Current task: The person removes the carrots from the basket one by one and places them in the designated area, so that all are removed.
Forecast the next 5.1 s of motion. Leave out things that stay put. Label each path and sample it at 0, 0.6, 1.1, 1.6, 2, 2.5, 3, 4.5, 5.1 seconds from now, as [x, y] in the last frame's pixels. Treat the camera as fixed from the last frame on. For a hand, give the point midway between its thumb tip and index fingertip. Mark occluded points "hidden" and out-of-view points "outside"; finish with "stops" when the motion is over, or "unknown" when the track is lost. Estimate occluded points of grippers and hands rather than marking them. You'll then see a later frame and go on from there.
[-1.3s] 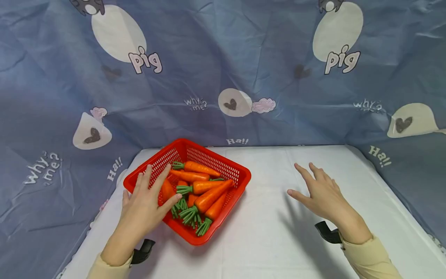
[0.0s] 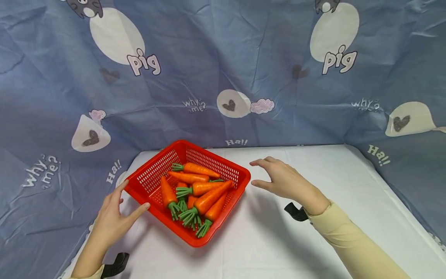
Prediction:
orange toy carrot with green top: [208, 199] [208, 199] [208, 199] [208, 199] [208, 199] [207, 203] [206, 203] [207, 190] [219, 181]
right hand: [248, 174] [234, 180] [219, 186] [209, 189] [204, 197] [203, 202] [202, 203] [203, 188] [215, 179]

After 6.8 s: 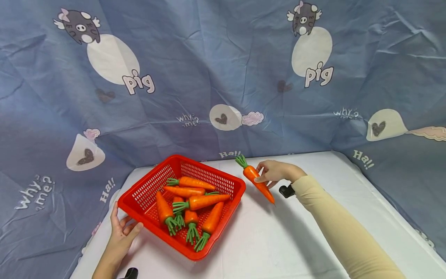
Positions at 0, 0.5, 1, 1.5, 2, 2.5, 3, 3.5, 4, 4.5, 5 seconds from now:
orange toy carrot with green top: [256, 180] [267, 185] [269, 187] [267, 187] [266, 187] [266, 186] [261, 182] stops
right hand: [251, 179] [262, 183] [265, 186] [264, 188] [263, 186] [262, 186] [265, 177] [252, 169] [224, 174] [205, 186] [194, 193]

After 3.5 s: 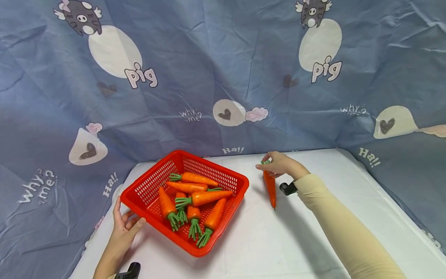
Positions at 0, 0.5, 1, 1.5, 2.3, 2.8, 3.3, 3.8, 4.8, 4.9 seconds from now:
right hand: [256, 166] [228, 171] [208, 183] [197, 190] [195, 197] [196, 197] [196, 198] [196, 199] [189, 198] [190, 197]

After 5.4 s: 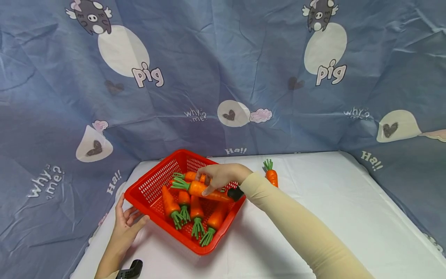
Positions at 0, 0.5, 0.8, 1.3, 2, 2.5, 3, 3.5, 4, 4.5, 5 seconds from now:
orange toy carrot with green top: [203, 191] [205, 188] [208, 185] [214, 180] [234, 174] [248, 172] [261, 171] [273, 172] [280, 174] [284, 177] [285, 180]
right hand: [195, 190] [197, 185] [199, 181] [206, 178] [227, 172] [241, 168] [255, 166] [267, 167] [274, 169] [277, 171] [280, 175]

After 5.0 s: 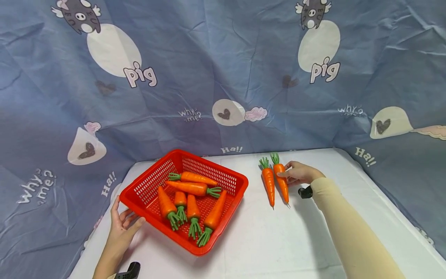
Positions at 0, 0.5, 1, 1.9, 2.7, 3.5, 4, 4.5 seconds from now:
right hand: [276, 173] [276, 176] [276, 178] [275, 175] [281, 167] [262, 156] [247, 157] [230, 162]

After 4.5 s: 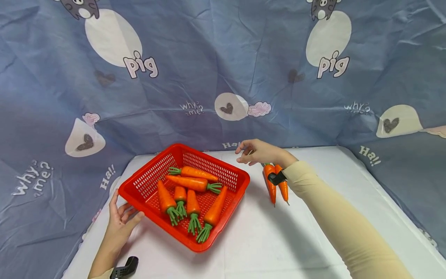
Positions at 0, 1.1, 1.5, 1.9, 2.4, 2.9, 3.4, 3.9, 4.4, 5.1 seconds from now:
right hand: [233, 159] [202, 189] [199, 200] [202, 206] [204, 210] [206, 212] [210, 209] [209, 207] [208, 202] [209, 206]

